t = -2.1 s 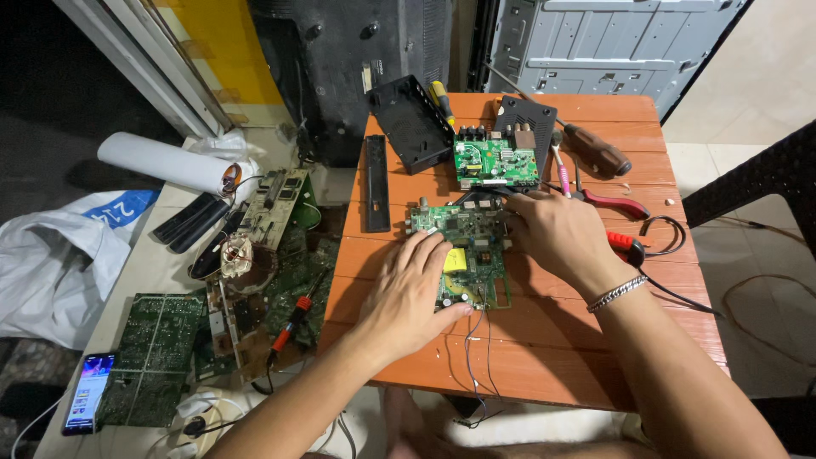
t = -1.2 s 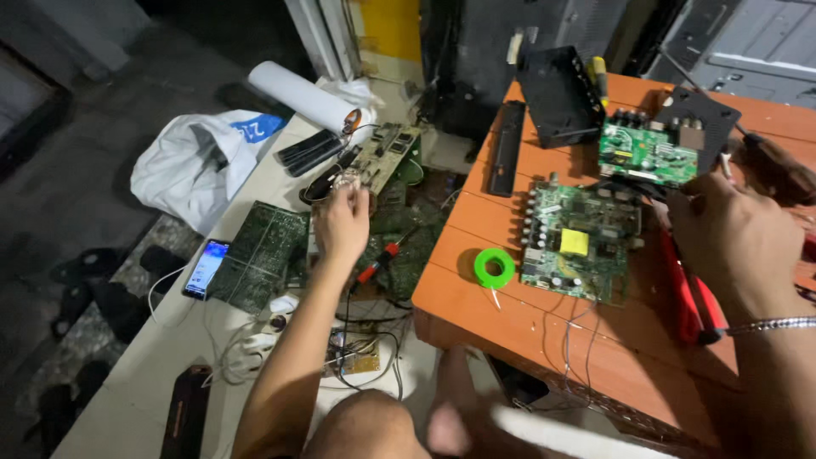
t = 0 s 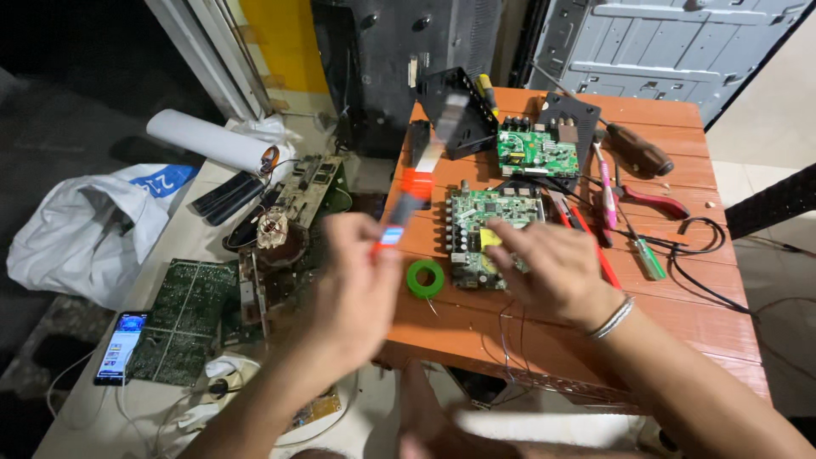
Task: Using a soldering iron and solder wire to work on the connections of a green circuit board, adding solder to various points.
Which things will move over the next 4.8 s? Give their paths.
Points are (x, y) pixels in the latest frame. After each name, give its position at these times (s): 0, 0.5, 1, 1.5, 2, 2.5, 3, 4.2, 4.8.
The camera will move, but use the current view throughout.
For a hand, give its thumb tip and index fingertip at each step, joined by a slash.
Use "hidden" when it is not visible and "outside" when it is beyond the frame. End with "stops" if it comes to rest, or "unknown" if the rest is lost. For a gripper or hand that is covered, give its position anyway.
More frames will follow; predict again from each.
orange and black soldering iron: (413, 191) (559, 175) (620, 189) (645, 232) (625, 303) (635, 293) (622, 296) (587, 269) (605, 280)
green circuit board with yellow transformer: (491, 235) (491, 235) (498, 240) (510, 207) (500, 224) (508, 209) stops
green solder wire spool: (425, 278) (425, 278) (425, 278) (425, 278) (425, 278) (411, 277) (392, 270) (526, 313) (487, 218)
left hand: (390, 253)/(378, 232) (470, 186)/(444, 183) (471, 226)/(446, 205) (498, 167)/(506, 143) (501, 183)/(503, 163) (386, 303)/(418, 262) (391, 283)/(400, 238) (530, 312)/(539, 283) (491, 217)/(481, 201)
right hand: (498, 247)/(489, 224) (541, 217)/(546, 197) (623, 217)/(621, 197) (659, 272)/(660, 238) (647, 338)/(638, 305) (658, 325)/(650, 297) (634, 333)/(632, 301) (566, 307)/(574, 287) (593, 323)/(594, 302)

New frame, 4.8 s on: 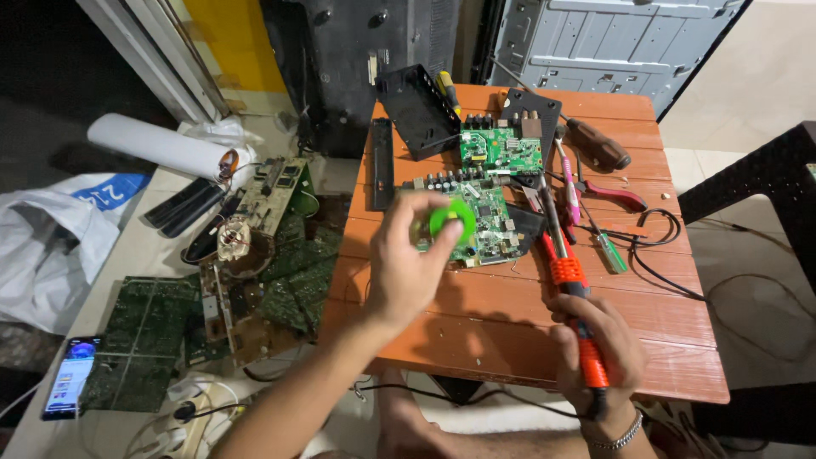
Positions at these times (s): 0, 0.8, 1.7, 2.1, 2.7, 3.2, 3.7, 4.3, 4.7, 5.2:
orange and black soldering iron: (570, 282) (542, 294) (537, 301) (534, 302) stops
green solder wire spool: (451, 223) (447, 202) (457, 204) (458, 205) (459, 206) (461, 206) stops
left hand: (456, 222)/(444, 207) (455, 212)/(451, 195) (465, 216)/(460, 196) stops
right hand: (561, 324)/(561, 302) (558, 315)/(552, 289) (542, 323)/(539, 302) (541, 325)/(536, 304) (543, 325)/(538, 305) (539, 327)/(537, 307) (539, 326)/(533, 304) (536, 327)/(532, 304) (542, 327)/(537, 308) (546, 329)/(542, 311)

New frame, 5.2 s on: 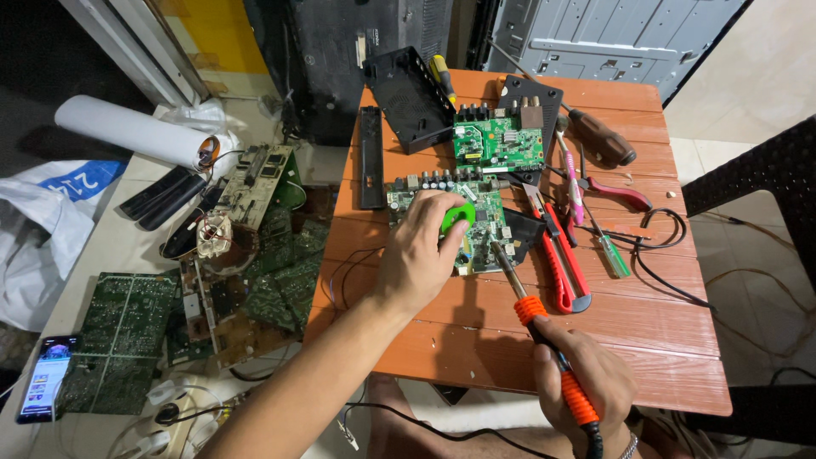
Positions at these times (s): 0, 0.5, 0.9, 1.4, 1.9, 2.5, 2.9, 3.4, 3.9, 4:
orange and black soldering iron: (535, 320) (538, 320) (536, 315) (537, 315) (536, 315) (535, 318) (557, 298) (461, 209) (473, 217) (477, 216)
green solder wire spool: (459, 218) (458, 216) (458, 216) (459, 217) (459, 217) (445, 222) (437, 284) stops
left hand: (466, 223)/(459, 202) (464, 221)/(458, 201) (466, 222)/(459, 202) (466, 223)/(460, 202) (466, 222)/(457, 199) (443, 215)/(440, 200) (429, 274)/(437, 267) (449, 285)/(448, 255) (448, 284)/(442, 265) (444, 284)/(440, 265)
right hand: (546, 345)/(542, 324) (549, 345)/(544, 325) (544, 340)/(540, 320) (546, 341)/(541, 317) (543, 341)/(539, 317) (542, 344)/(536, 319) (551, 334)/(552, 304) (459, 262)/(446, 222) (467, 267)/(458, 228) (469, 266)/(460, 226)

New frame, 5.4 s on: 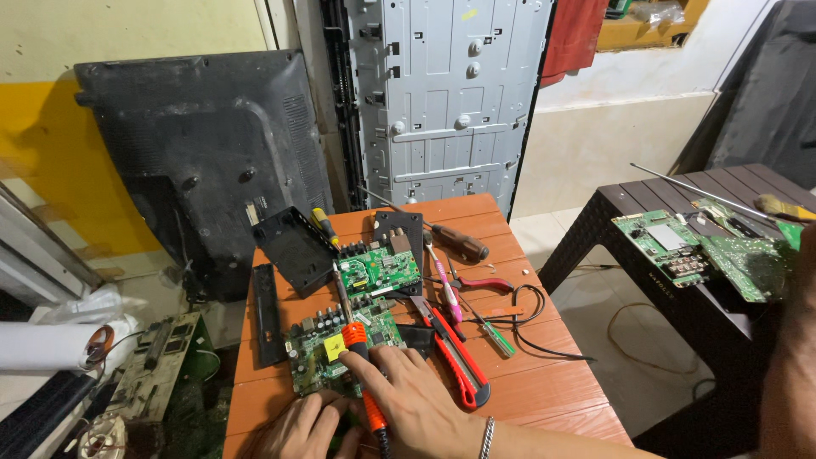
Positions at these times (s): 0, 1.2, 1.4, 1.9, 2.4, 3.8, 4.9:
left hand: (354, 424)/(349, 402) (351, 426)/(351, 412) (352, 423)/(350, 411) (353, 419)/(349, 408) (352, 447)/(342, 422) (351, 430)/(342, 402) (350, 428)/(341, 403)
right hand: (364, 427)/(344, 353) (366, 421)/(345, 352) (369, 427)/(345, 353) (375, 425)/(344, 353) (354, 398)/(348, 351) (353, 428)/(342, 353) (354, 429)/(342, 354)

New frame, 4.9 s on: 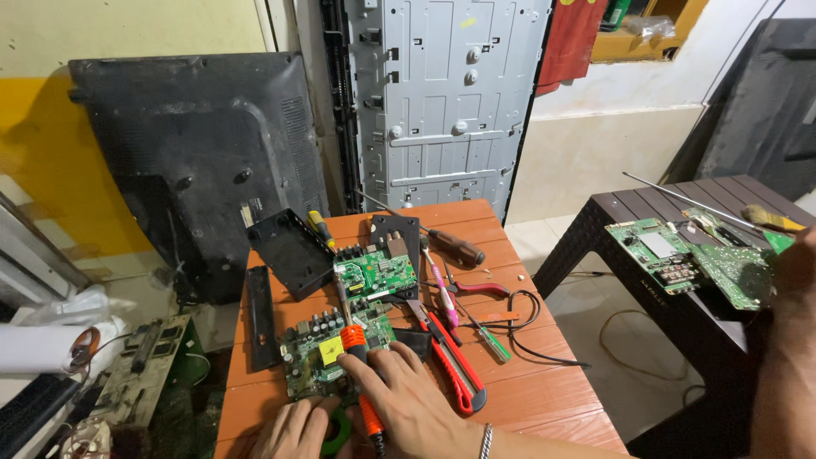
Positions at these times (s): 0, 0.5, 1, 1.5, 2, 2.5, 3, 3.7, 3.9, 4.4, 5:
orange and black soldering iron: (356, 347) (356, 347) (356, 347) (356, 347) (356, 347) (356, 348) (356, 349) (356, 349) (356, 348) (357, 348) (370, 336)
left hand: (345, 433)/(337, 408) (346, 431)/(336, 400) (349, 436)/(337, 407) (345, 432)/(334, 400) (344, 428)/(336, 407) (345, 437)/(339, 409) (347, 434)/(339, 410) (344, 436)/(338, 410) (344, 432)/(339, 407) (345, 439)/(337, 407) outside/(338, 406)
right hand: (352, 434)/(341, 358) (351, 431)/(342, 357) (356, 423)/(342, 357) (358, 422)/(342, 357) (358, 421)/(342, 356) (353, 425)/(343, 356) (351, 430)/(342, 359) (353, 428)/(342, 357) (352, 421)/(342, 356) (350, 425)/(342, 357) (363, 395)/(358, 345)

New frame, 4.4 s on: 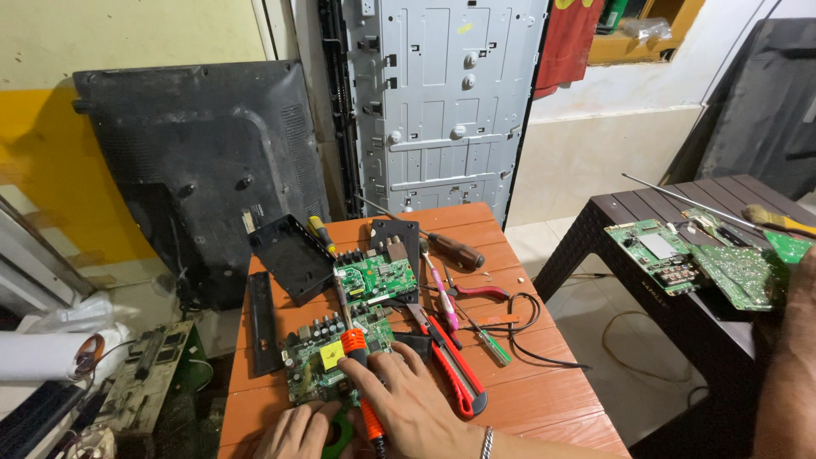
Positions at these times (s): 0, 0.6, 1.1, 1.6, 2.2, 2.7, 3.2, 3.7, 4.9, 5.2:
orange and black soldering iron: (357, 351) (369, 339) (468, 394) (457, 416) (452, 415) (453, 416) stops
green solder wire spool: (338, 433) (335, 438) (337, 367) (346, 356) (352, 358) stops
left hand: (347, 442)/(339, 410) outside/(339, 409) (353, 374)/(325, 335) (351, 363)/(342, 344) (359, 365)/(349, 344) (360, 368)/(353, 345) stops
right hand: (351, 427)/(342, 361) (363, 398)/(358, 348) (487, 419)/(481, 389) (479, 436)/(469, 410) (471, 438)/(464, 409) (472, 438)/(463, 413) stops

